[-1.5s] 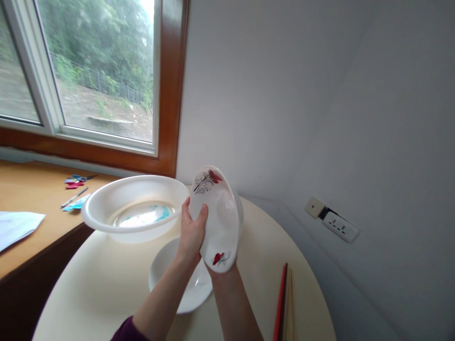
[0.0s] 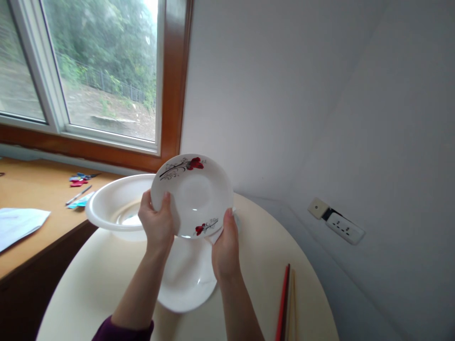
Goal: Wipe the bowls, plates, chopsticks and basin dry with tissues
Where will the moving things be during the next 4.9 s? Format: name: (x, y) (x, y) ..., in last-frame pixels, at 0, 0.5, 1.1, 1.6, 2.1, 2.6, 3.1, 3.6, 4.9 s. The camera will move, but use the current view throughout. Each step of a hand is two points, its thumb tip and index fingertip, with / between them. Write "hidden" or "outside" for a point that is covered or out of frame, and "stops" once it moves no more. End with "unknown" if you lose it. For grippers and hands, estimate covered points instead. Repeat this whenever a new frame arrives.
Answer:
white bowl with red flower pattern: (193, 196) (198, 200) (217, 193) (213, 192) (212, 194) (211, 194) (213, 193) (208, 189) (220, 198)
white tissue: hidden hidden hidden hidden (220, 241) (225, 245) (224, 236) (234, 215) (229, 228)
left hand: (169, 191)/(163, 188) (171, 191)/(167, 190) (202, 209)/(199, 188) (205, 211)/(203, 198) (206, 217)/(206, 222) (205, 215)/(206, 214) (205, 214)/(204, 200) (203, 211)/(192, 190) (202, 219)/(207, 209)
right hand: (228, 208)/(216, 195) (222, 208)/(220, 204) (235, 209)/(235, 200) (231, 207)/(230, 199) (230, 209)/(229, 202) (224, 210)/(226, 204) (232, 208)/(230, 203) (250, 201)/(234, 191) (223, 211)/(222, 208)

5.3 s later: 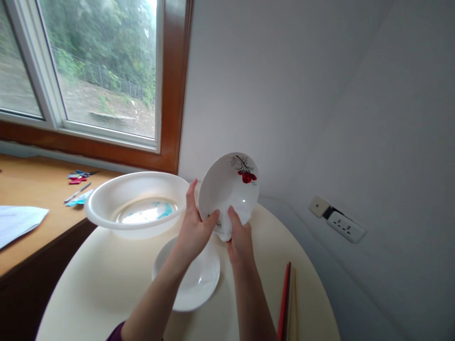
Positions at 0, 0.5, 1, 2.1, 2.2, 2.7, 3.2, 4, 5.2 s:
white bowl with red flower pattern: (229, 193) (221, 194) (221, 203) (217, 207) (214, 212) (223, 199) (207, 203) (205, 207) (213, 215)
white tissue: (229, 226) (223, 229) (236, 230) (240, 228) (242, 227) (244, 222) (229, 232) (229, 239) (254, 222)
left hand: (215, 210)/(198, 182) (207, 213)/(206, 207) (203, 220)/(210, 202) (196, 231)/(209, 213) (191, 233)/(204, 215) (213, 210)/(199, 180) (184, 188)/(186, 183) (193, 204)/(188, 188) (196, 201)/(198, 192)
right hand: (230, 206)/(228, 203) (221, 209)/(219, 208) (225, 214)/(225, 214) (229, 217)/(229, 222) (229, 218)/(230, 225) (237, 208)/(236, 213) (224, 216)/(224, 228) (220, 225)/(217, 229) (253, 214)/(260, 203)

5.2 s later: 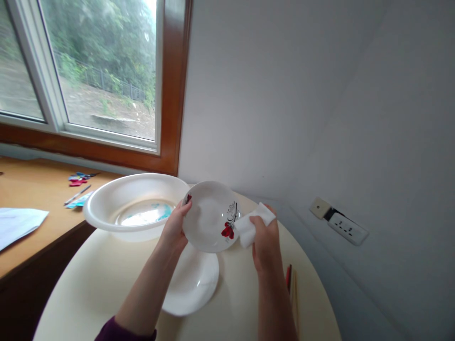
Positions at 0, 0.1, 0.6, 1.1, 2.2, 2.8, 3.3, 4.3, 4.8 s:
white bowl with red flower pattern: (211, 217) (212, 218) (214, 221) (222, 221) (214, 214) (217, 216) (215, 219) (228, 216) (206, 205)
white tissue: (252, 224) (241, 225) (244, 221) hidden (216, 216) (196, 228) (249, 205) (255, 209) (251, 215)
left hand: (194, 202)/(196, 194) (196, 202)/(199, 194) (203, 201)/(204, 194) (208, 203)/(209, 198) (197, 196)/(201, 191) (199, 198)/(202, 198) (199, 217)/(209, 195) (206, 225)/(221, 196) (187, 200)/(185, 188)
right hand: (251, 215)/(258, 205) (242, 221)/(250, 205) (240, 216)/(236, 202) (208, 225)/(211, 199) (213, 225)/(214, 201) (198, 227)/(195, 202) (247, 215)/(254, 191) (257, 214)/(258, 195) (260, 215)/(253, 206)

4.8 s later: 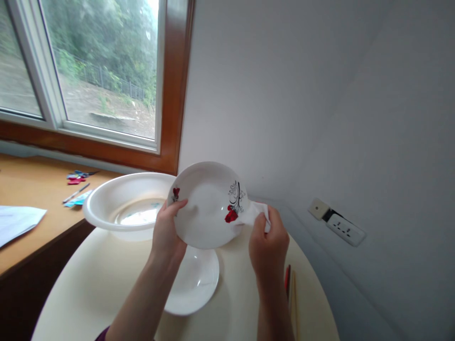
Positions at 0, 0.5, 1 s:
white bowl with red flower pattern: (208, 205) (239, 226) (225, 218)
white tissue: (253, 215) (221, 213) (197, 237)
left hand: (189, 200)/(187, 188) (215, 205)/(217, 201) (199, 198)/(201, 200)
right hand: (262, 216)/(255, 206) (228, 218)/(223, 202) (205, 240)/(181, 232)

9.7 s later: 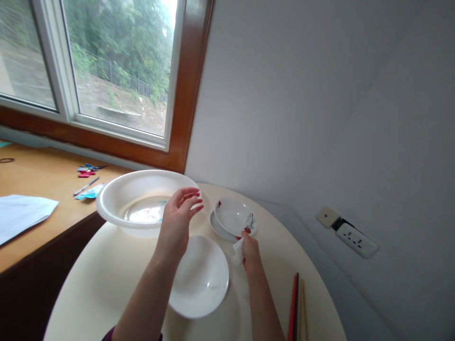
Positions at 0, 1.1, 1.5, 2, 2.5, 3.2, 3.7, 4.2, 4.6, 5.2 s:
plain white bowl with crack: (197, 277) (197, 277) (197, 277) (204, 283) (252, 217) (235, 209) (246, 219) (235, 217) (233, 215) (211, 203)
white tissue: (238, 250) (233, 253) (238, 269) (247, 283) (274, 261) (294, 232) (237, 226) (262, 226) (255, 225) (258, 232)
left hand: (200, 196)/(199, 193) (194, 195)/(193, 193) (194, 195)/(191, 193) (195, 196)/(193, 195) (216, 197)/(231, 197) (210, 192)/(213, 187) (226, 199)/(230, 191) (218, 196)/(221, 188) (214, 194)/(218, 186) (194, 185)/(197, 179)
right hand: (241, 231)/(237, 235) (235, 229)/(229, 238) (220, 244)/(224, 263) (222, 262)/(221, 266) (267, 221)/(261, 231) (297, 224)/(315, 225) (240, 231)/(228, 214) (256, 222)/(254, 219) (254, 228)/(246, 215) (260, 225)/(256, 226)

